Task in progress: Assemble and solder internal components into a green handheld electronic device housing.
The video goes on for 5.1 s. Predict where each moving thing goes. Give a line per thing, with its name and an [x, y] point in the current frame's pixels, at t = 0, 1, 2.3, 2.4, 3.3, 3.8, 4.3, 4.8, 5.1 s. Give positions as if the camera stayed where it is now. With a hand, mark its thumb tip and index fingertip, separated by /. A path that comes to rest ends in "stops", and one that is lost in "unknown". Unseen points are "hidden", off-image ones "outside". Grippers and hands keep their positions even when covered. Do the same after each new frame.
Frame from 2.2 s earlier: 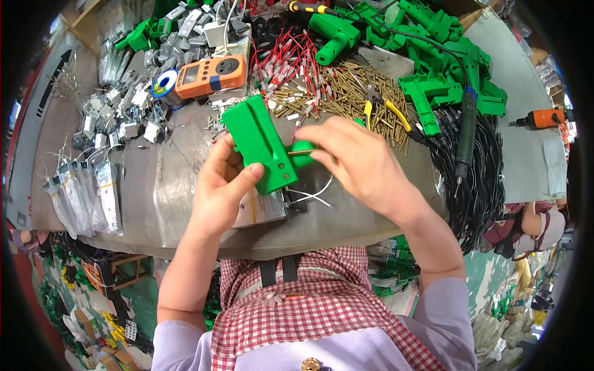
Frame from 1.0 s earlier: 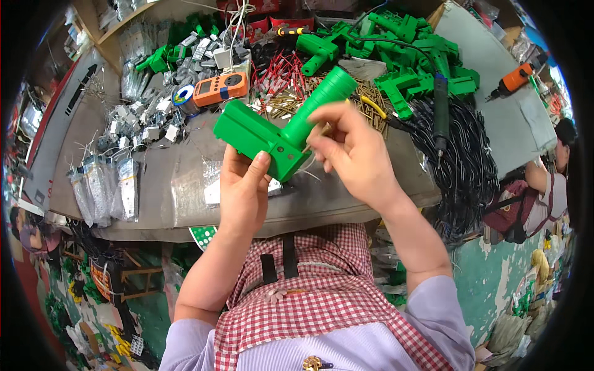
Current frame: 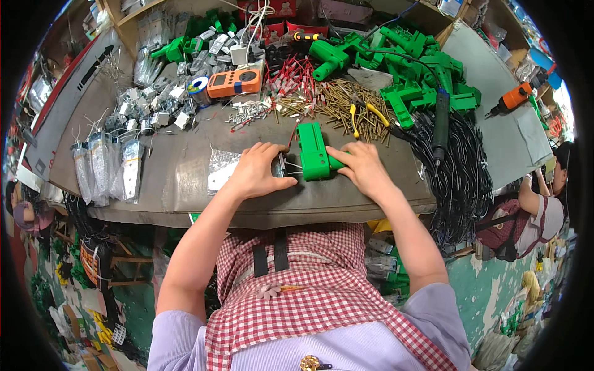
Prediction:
green plastic housing half: [316, 156] [303, 160] [305, 166] [306, 166] [303, 159] stops
metal heating plate in bubble wrap: [232, 171] [230, 177] [229, 173] [229, 173] [235, 170] [236, 170] [239, 169] [241, 174] [248, 176]
dark green electric screwdriver: [441, 125] [441, 114] [386, 148] [386, 148] [394, 159] [391, 165] [388, 166] [389, 174] [391, 173]
left hand: [290, 182]/[284, 150] [287, 190]/[278, 161] [286, 196]/[279, 166] [286, 194]/[279, 165] [284, 178]/[279, 158] [284, 180]/[279, 162] [284, 179]/[278, 164] [287, 179]/[283, 164] [289, 178]/[282, 162]
right hand: [340, 171]/[326, 148] [441, 129]/[454, 115] [408, 134]/[399, 125] [409, 137]/[402, 127] [424, 142]/[415, 127] [418, 151]/[410, 136] [414, 154]/[406, 140] [418, 164]/[413, 149] [414, 162]/[413, 148]

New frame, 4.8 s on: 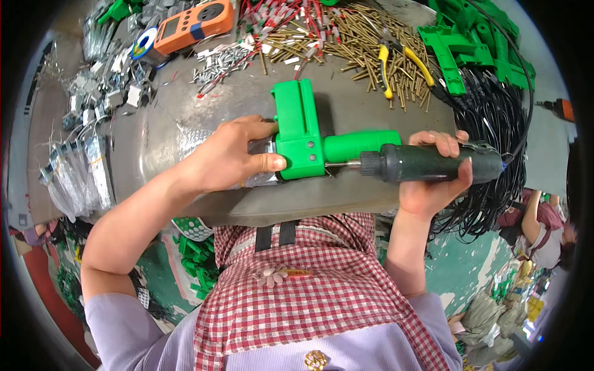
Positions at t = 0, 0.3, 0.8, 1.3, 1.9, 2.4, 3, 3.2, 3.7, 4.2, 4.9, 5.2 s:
green plastic housing half: [307, 139] [309, 140] [311, 141] [311, 141] [311, 141] [298, 137] [301, 149] [297, 152] [292, 153] stops
metal heating plate in bubble wrap: [223, 156] [232, 156] [223, 164] [223, 164] [223, 164] [223, 164] [220, 155] [218, 165] [207, 167] stops
dark green electric screwdriver: [429, 163] [434, 165] [514, 60] [487, 86] stops
sheet of green dot stickers: [192, 228] [192, 228] [192, 228] [193, 220] [187, 230] [176, 228] stops
indicator light with red and black wires: hidden hidden hidden hidden hidden hidden hidden hidden [271, 12] [269, 57] [275, 203] [284, 195]
left hand: [286, 167]/[280, 133] [289, 164]/[278, 130] [163, 167]/[160, 148] [212, 230]/[208, 225] [211, 228]/[211, 220] [163, 231]/[166, 238] [242, 188]/[228, 158] [250, 193]/[232, 163] [208, 99]/[204, 81] [246, 96]/[235, 78] [257, 211]/[239, 207] [276, 213]/[261, 198]
right hand: [470, 166]/[467, 137] [469, 169]/[468, 139] [508, 70]/[526, 60] [219, 214]/[206, 207] [216, 223]/[213, 215] [269, 139]/[257, 129] [348, 145]/[347, 128] [330, 97]/[331, 88] [268, 15]/[277, 17] [260, 77]/[260, 79] [290, 189]/[298, 203] [288, 209]/[314, 224]

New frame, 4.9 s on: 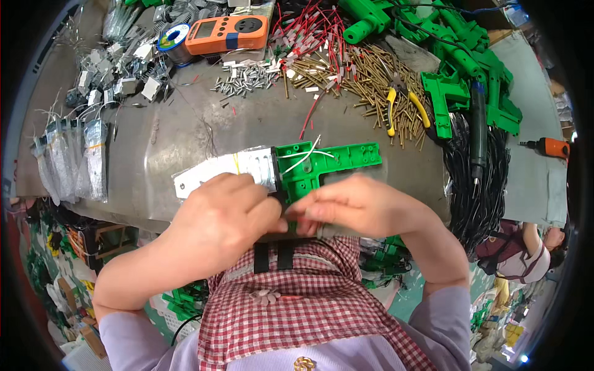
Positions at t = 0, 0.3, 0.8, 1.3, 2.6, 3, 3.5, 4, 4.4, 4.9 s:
indicator light with red and black wires: [290, 219] [299, 212] [304, 208] [305, 199] [340, 166] [324, 172] [362, 141] [318, 167] [325, 172] [330, 173]
left hand: [270, 225]/[255, 219] [289, 228]/[280, 213] [291, 206]/[286, 202] [288, 204]/[289, 189] [297, 165]/[291, 154] [286, 155]/[288, 150] [285, 156]/[290, 146] [273, 149]/[287, 131] [272, 153]/[280, 115] [273, 156]/[268, 104]
right hand: [307, 207]/[308, 221] [302, 225]/[321, 241] [308, 217]/[315, 220] [324, 212]/[324, 219] [330, 173]/[332, 162] [317, 180]/[324, 170] [358, 154]/[346, 140] [322, 166]/[318, 154] [321, 169]/[319, 161] [323, 162]/[316, 150]

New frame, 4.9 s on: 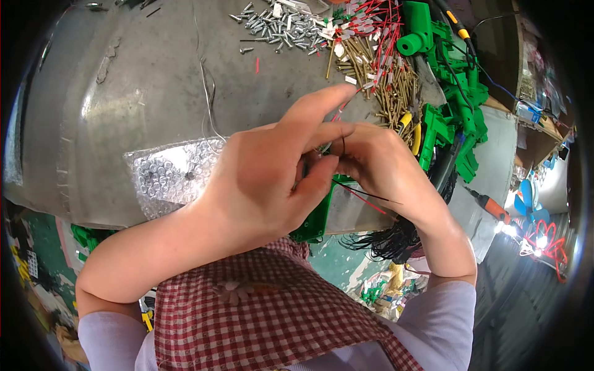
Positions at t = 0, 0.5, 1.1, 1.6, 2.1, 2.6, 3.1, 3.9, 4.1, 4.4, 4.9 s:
green plastic housing half: [317, 209] [317, 209] [317, 209] [317, 209] [317, 209] [317, 209] [325, 193] [319, 198] stops
indicator light with red and black wires: [343, 184] [341, 178] [335, 166] [334, 144] [322, 160] [319, 164] [313, 171] [328, 137] [332, 140] [332, 141] [326, 143]
left hand: [312, 161]/[336, 94] [312, 149]/[331, 80] [322, 161]/[345, 111] [317, 159]/[325, 136] [323, 138]/[325, 129] [298, 166]/[304, 119] [290, 229]/[300, 215] [332, 135]/[327, 127] [330, 133]/[326, 128] [330, 135]/[327, 130] [331, 136]/[325, 136]
right hand: [337, 168]/[334, 152] [344, 183]/[348, 170] [328, 178]/[334, 169] [335, 154]/[340, 146] [334, 166]/[339, 158] [335, 158]/[331, 151] [330, 183]/[323, 170] [325, 149]/[320, 138] [335, 153]/[323, 142] [333, 155]/[321, 144] [331, 158]/[328, 146]

